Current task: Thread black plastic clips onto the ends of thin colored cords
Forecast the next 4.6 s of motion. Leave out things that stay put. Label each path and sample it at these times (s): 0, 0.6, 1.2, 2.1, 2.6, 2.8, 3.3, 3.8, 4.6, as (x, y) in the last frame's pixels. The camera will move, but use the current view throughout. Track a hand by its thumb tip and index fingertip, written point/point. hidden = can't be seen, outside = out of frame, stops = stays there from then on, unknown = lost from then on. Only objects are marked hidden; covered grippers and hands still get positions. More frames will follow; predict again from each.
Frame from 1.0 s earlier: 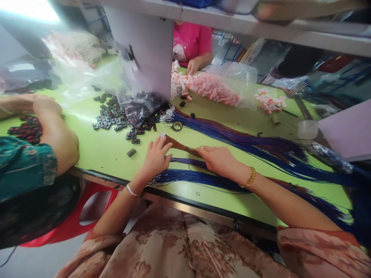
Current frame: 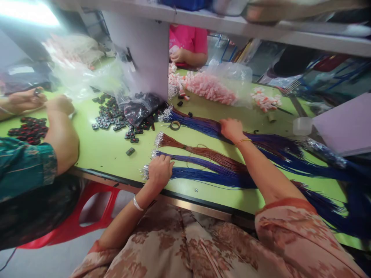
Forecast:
purple cord bundle: (212, 166) (207, 163) (183, 140) (186, 136) (187, 137) (186, 136) (199, 140) (228, 171) (214, 165)
left hand: (173, 162)/(170, 164) (173, 160)/(172, 158) (183, 145)/(184, 141) (185, 142)/(187, 140) (186, 142)/(187, 140) (184, 143)/(186, 144) (163, 144)/(166, 144) (150, 165)/(155, 163) (189, 138)/(190, 136)
right hand: (224, 124)/(222, 121) (179, 155)/(181, 153) (187, 143)/(184, 144) (189, 142)/(187, 142) (189, 142)/(188, 142) (188, 142)/(188, 142) (195, 135)/(191, 140) (178, 158)/(180, 158) (194, 138)/(194, 139)

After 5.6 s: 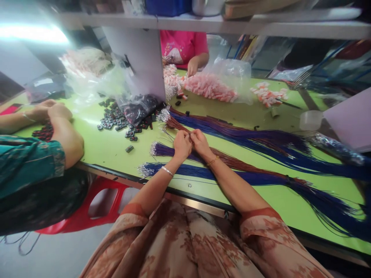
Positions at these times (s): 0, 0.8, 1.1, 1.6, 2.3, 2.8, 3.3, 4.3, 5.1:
brown cord bundle: (226, 158) (230, 159) (227, 156) (237, 160) (222, 152) stops
purple cord bundle: (196, 158) (196, 158) (196, 158) (208, 164) (213, 157) stops
blue cord bundle: (246, 178) (246, 178) (246, 178) (246, 178) (246, 178) (242, 178) (234, 172) (231, 176) (227, 175)
left hand: (187, 136)/(188, 138) (172, 145)/(176, 144) (167, 151)/(173, 151) (161, 147)/(159, 147) (156, 166)/(161, 166) (170, 177)/(177, 178) (165, 171)/(171, 169) (170, 181)/(177, 180) (169, 183)/(175, 183)
right hand: (190, 133)/(191, 135) (190, 129)/(192, 136) (183, 140)/(187, 140) (190, 144)/(189, 136) (175, 146)/(173, 139) (184, 154)/(179, 152) (185, 168)/(184, 170) (186, 168)/(183, 168) (155, 163)/(155, 165)

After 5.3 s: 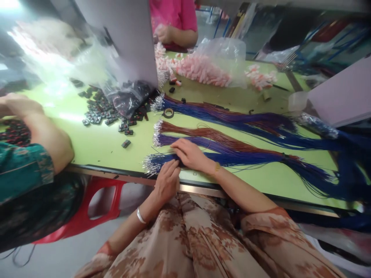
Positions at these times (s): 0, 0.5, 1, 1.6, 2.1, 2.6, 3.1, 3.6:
purple cord bundle: (212, 144) (212, 144) (212, 144) (212, 144) (212, 144) (219, 147) stops
blue cord bundle: (233, 159) (236, 157) (242, 160) stops
left hand: (176, 176)/(183, 172) (177, 165)/(183, 165) (175, 158)/(181, 156) (180, 156)/(184, 153) (178, 162)/(182, 161) (164, 151)/(161, 149) (169, 159)/(165, 160) (166, 152)/(166, 151)
right hand: (174, 151)/(170, 151) (194, 162)/(191, 158) (176, 137)/(177, 125) (190, 134)/(189, 131) (178, 133)/(178, 128) (172, 148)/(169, 144) (169, 156)/(170, 160) (168, 159)/(170, 158)

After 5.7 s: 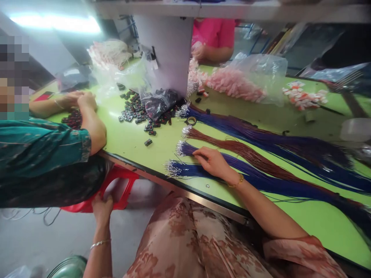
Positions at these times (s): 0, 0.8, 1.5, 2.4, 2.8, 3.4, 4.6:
heap of black plastic clips: (133, 109) (133, 109) (133, 109) (133, 109) (137, 115) (144, 126) (142, 123)
clear bag of black clips: (160, 103) (160, 103) (160, 103) (165, 97) (162, 103) stops
left hand: (111, 193)/(106, 189) (197, 162)/(197, 158) (194, 153)/(197, 149) (161, 111)/(161, 105) unknown
right hand: (197, 157)/(192, 156) (197, 139)/(197, 137) (194, 138)/(196, 138) (194, 138)/(196, 137) (193, 138)/(196, 137) (194, 137)/(197, 136) (197, 150)/(196, 150)

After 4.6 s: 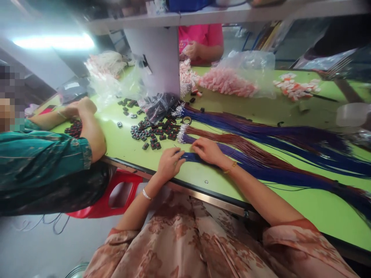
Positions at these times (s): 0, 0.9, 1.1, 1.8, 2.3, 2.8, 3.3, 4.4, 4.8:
black plastic clip: (158, 146) (158, 146) (158, 146) (178, 153) (179, 155) (180, 156) (181, 156) (182, 157) (185, 160)
left hand: (182, 158)/(183, 152) (157, 152)/(153, 146) (164, 152)/(159, 147) (177, 150)/(176, 146) (178, 151)/(180, 148) (180, 153)/(181, 151) (181, 154)/(181, 152) (183, 156)/(181, 155) (186, 156)/(184, 156)
right hand: (193, 148)/(192, 148) (191, 151)/(188, 153) (191, 150)/(189, 151) (192, 147)/(191, 150) (186, 156)/(187, 158) (187, 159)/(187, 161) (188, 160)/(188, 161) (194, 153)/(193, 156) (201, 146)/(199, 146)

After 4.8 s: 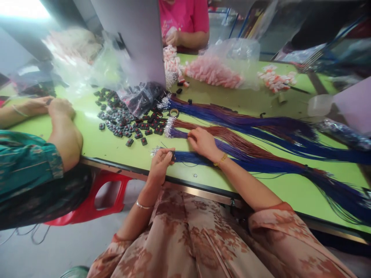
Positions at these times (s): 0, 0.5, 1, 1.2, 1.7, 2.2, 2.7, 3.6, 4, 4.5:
right hand: (189, 141)/(187, 141) (190, 135)/(190, 137) (173, 142)/(173, 143) (179, 151)/(180, 152) (180, 154)/(180, 156) (179, 155)/(181, 157) (180, 156)/(179, 158) (200, 145)/(201, 144) (205, 143)/(204, 145) (203, 144)/(205, 148)

